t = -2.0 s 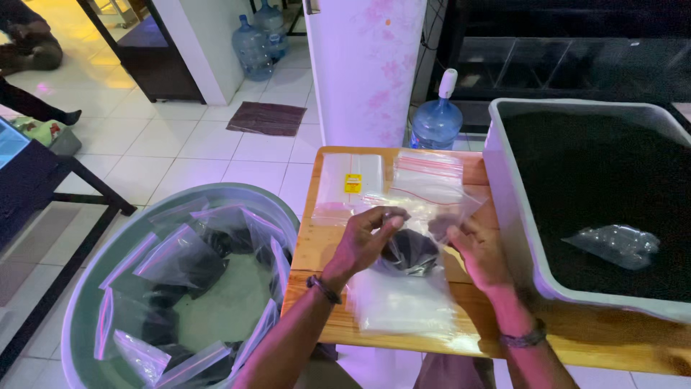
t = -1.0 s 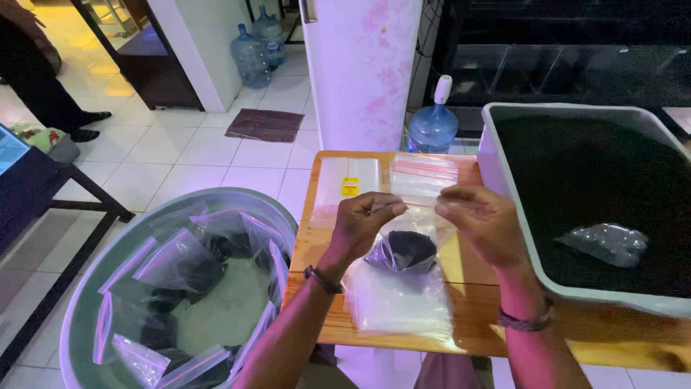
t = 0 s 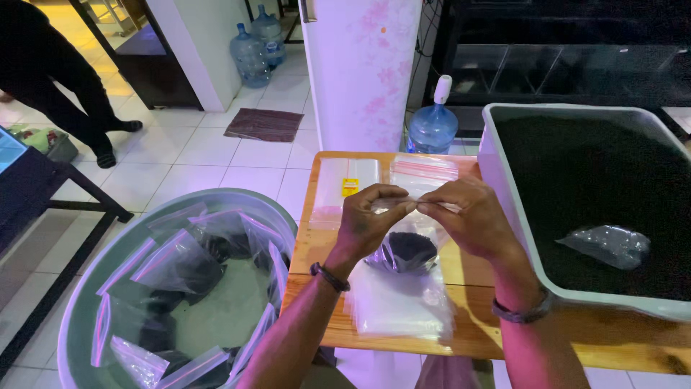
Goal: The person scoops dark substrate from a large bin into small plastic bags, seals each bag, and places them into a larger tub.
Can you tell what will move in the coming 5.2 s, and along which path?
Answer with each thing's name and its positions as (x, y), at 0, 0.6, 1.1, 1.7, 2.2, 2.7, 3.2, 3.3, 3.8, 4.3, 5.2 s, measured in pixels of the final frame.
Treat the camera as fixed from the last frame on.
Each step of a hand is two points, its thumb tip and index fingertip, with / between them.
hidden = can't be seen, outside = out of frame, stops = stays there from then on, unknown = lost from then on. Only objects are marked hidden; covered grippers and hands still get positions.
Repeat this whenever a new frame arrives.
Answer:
clear zip bag of dark substrate: (406, 239) (404, 237) (406, 239) (407, 239) (397, 236) (288, 231) (212, 259) (218, 261) (237, 259) (242, 252) (237, 242)
left hand: (413, 206)/(406, 192) (369, 199)/(354, 173) (416, 210)/(407, 187) (407, 205)/(398, 184) (375, 223)/(374, 224) (249, 230)/(250, 231) (183, 258)/(183, 262) (194, 258)/(193, 258) (220, 253)/(222, 252) (219, 245)/(222, 243) (239, 242)/(237, 232)
right hand: (420, 207)/(416, 201) (428, 208)/(425, 201) (435, 207)/(430, 201) (455, 224)/(470, 204) (435, 224)/(437, 238) (321, 202)/(323, 210) (226, 244)/(225, 246) (225, 254)/(229, 256) (253, 256)/(262, 260) (250, 249)/(263, 248) (247, 237)/(262, 241)

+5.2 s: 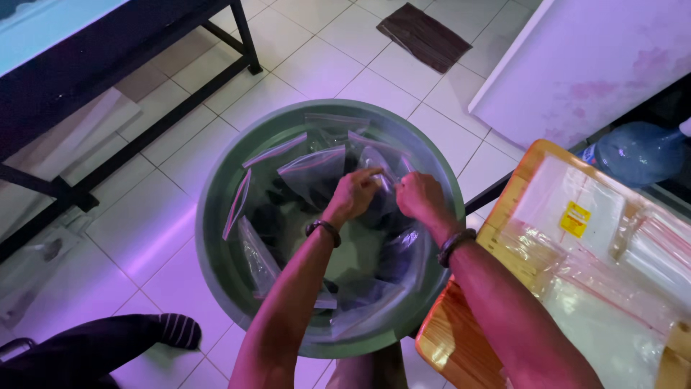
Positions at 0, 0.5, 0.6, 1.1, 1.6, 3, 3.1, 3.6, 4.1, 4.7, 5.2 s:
clear zip bag with red seal: hidden hidden hidden (576, 364) (584, 366) (628, 370) (639, 385) (639, 387) (637, 386) outside outside
left hand: (383, 186)/(385, 173) (441, 206)/(443, 201) (495, 245)/(497, 238) (571, 333)/(587, 306) (584, 349)/(606, 312) (640, 346)/(646, 350) (670, 364)/(670, 351) (671, 336)/(660, 334) (669, 334)/(663, 332) outside outside
right hand: (396, 188)/(405, 199) (479, 213)/(476, 210) (521, 232)/(521, 225) (612, 357)/(648, 350) (615, 325)/(649, 307) outside/(679, 342) outside (670, 349)/(672, 347) (689, 344)/(678, 338) outside outside

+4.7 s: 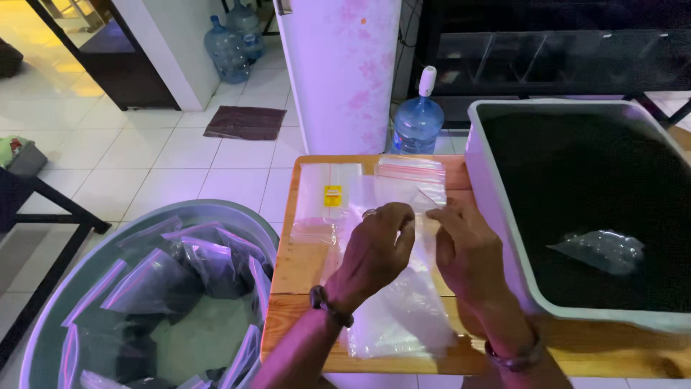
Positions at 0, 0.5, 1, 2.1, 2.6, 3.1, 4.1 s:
clear zip bag with red seal: (405, 270) (464, 258) (487, 261) (512, 253) (510, 254) (510, 250) (504, 255)
clear plastic scoop: (600, 251) (600, 251) (600, 251) (648, 211) (585, 235) (614, 207) (584, 203)
left hand: (411, 224)/(410, 221) (453, 263)/(448, 253) (480, 240)/(489, 240) (498, 227)/(509, 226) (501, 226)/(504, 225) (501, 221)/(507, 217) (513, 219)/(501, 219)
right hand: (444, 219)/(430, 215) (508, 236)/(495, 218) (549, 244)/(539, 227) (658, 228)/(656, 198) (579, 252)/(559, 226) (601, 241)/(598, 200) (593, 221)/(565, 188)

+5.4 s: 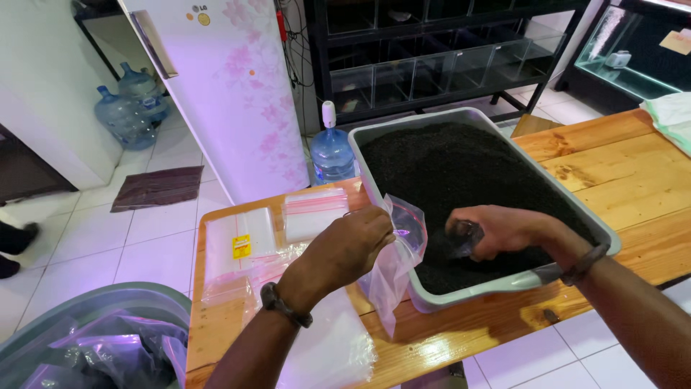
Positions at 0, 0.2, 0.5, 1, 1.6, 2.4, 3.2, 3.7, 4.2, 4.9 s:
clear plastic scoop: (458, 239) (460, 227) (459, 185) (414, 202) (460, 233) (459, 212) (412, 213) (481, 225) (448, 239) (452, 196)
left hand: (389, 239)/(390, 236) (390, 240)/(391, 236) (389, 237)/(381, 241) (382, 239)/(380, 237) (384, 243)/(383, 244) (387, 246)/(374, 246) (382, 246)/(377, 243) (379, 248)/(377, 249) (381, 249)/(377, 250) (383, 250)/(369, 251)
right hand: (472, 256)/(451, 240) (474, 252)/(453, 222) (476, 217)/(451, 178) (440, 199)/(409, 189) (477, 239)/(463, 224) (472, 242)/(450, 209) (443, 218)/(406, 195) (510, 230)/(483, 209) (454, 255)/(435, 235) (469, 227)/(448, 190)

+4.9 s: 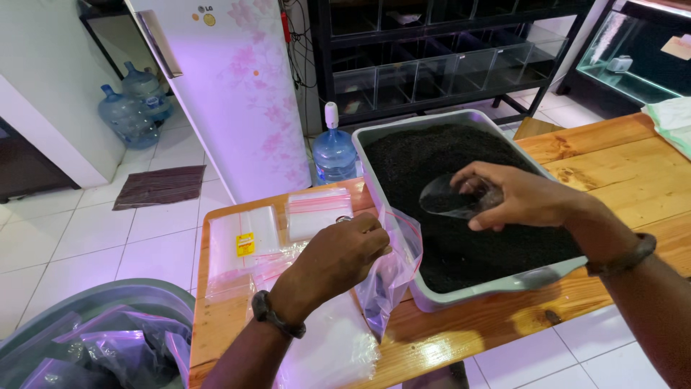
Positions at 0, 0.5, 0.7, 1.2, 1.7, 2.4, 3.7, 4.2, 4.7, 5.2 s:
clear plastic scoop: (457, 197) (408, 217) (427, 205) (455, 231) (443, 240) (439, 205) (446, 245) (451, 223) (412, 224) (465, 212)
right hand: (473, 227)/(453, 191) (442, 210)/(410, 199) (462, 221)/(426, 189) (480, 239)/(465, 223) (444, 253)/(432, 239) (461, 239)/(437, 190) (457, 260)/(445, 244) (464, 252)/(448, 221) (450, 236)/(407, 202) (500, 223)/(465, 192)

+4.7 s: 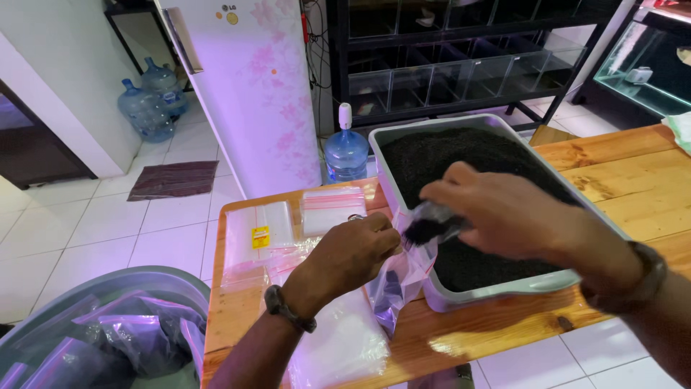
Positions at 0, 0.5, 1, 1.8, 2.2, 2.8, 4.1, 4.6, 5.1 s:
clear plastic scoop: (430, 223) (482, 215) (471, 235) (469, 227) (467, 206) (449, 204) (467, 228) (454, 210) (441, 209)
right hand: (468, 236)/(426, 201) (516, 227)/(483, 194) (487, 246)/(469, 227) (483, 250)/(466, 223) (485, 234)/(459, 190) (471, 229)/(440, 182) (480, 253)/(464, 221) (470, 243)/(449, 192) (466, 238)/(435, 190)

